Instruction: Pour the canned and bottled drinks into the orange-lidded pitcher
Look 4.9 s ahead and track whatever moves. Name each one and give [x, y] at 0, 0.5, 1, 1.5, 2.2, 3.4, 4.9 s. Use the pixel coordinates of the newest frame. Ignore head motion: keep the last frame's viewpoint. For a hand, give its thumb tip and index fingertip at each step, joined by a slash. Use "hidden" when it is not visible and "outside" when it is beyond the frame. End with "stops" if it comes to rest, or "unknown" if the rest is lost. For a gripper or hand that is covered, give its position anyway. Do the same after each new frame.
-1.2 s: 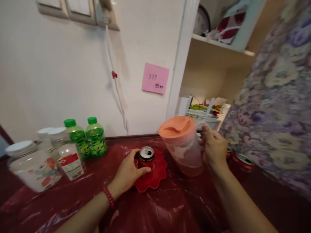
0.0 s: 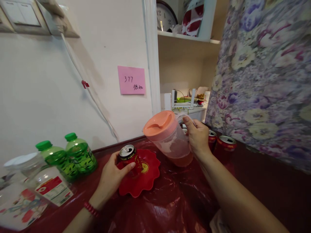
red drink can with black rim: [129, 161] [133, 164] [135, 165] [135, 164] [134, 165] [133, 168] [133, 168]
left hand: [134, 161]/[125, 152] [137, 165]/[129, 154] [138, 166]/[131, 155] [139, 167]/[130, 155] [139, 168]/[129, 151] outside [122, 157]/[118, 143]
right hand: [184, 117]/[190, 131] [183, 124]/[183, 135] [185, 127]/[182, 136] [186, 129]/[183, 138] [189, 128]/[188, 130] [139, 158]/[142, 149] [184, 124]/[181, 131]

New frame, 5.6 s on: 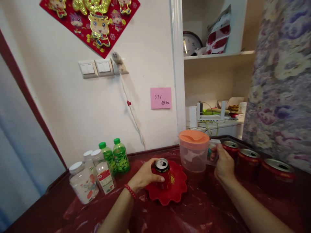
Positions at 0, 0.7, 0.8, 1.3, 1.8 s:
clear pitcher with orange lid: [194, 154] [194, 154] [195, 153] [197, 157] [199, 160]
left hand: [165, 182]/[163, 162] [164, 182]/[163, 162] [165, 181]/[163, 161] [166, 179]/[163, 161] [166, 175]/[163, 159]
right hand: [219, 144]/[213, 151] [219, 146]/[214, 154] [219, 144]/[216, 154] [219, 138]/[218, 151] [216, 132]/[220, 146]

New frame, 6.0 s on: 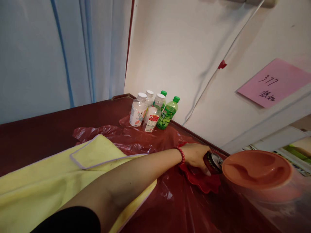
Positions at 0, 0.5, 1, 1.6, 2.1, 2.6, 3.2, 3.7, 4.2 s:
red drink can with black rim: [211, 164] [209, 160] [209, 159] [210, 159] [211, 157] [211, 158] [214, 157] [223, 158] [241, 165]
left hand: [209, 176]/[211, 163] [208, 175]/[210, 157] [210, 167]/[214, 151] [213, 165]/[214, 149] [216, 167]/[215, 149] [214, 169]/[215, 150] [209, 165]/[212, 150] [219, 161]/[222, 146] [230, 170]/[237, 140]

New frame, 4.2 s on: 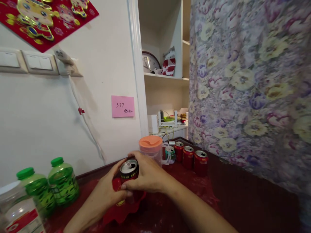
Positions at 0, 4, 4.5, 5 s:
red drink can with black rim: [130, 179] [178, 164] stops
left hand: [128, 189]/[126, 159] [63, 165]/[61, 156] outside outside

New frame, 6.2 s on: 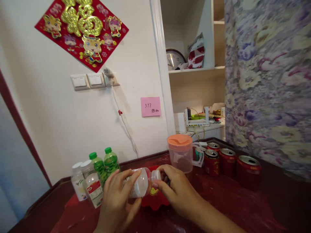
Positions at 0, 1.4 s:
wide clear bottle with fruit-print label: [139, 183] [133, 180]
white bottle cap: [156, 178] outside
left hand: [134, 189]/[140, 171] [136, 180]/[128, 164]
right hand: [156, 182]/[155, 180] outside/[161, 228]

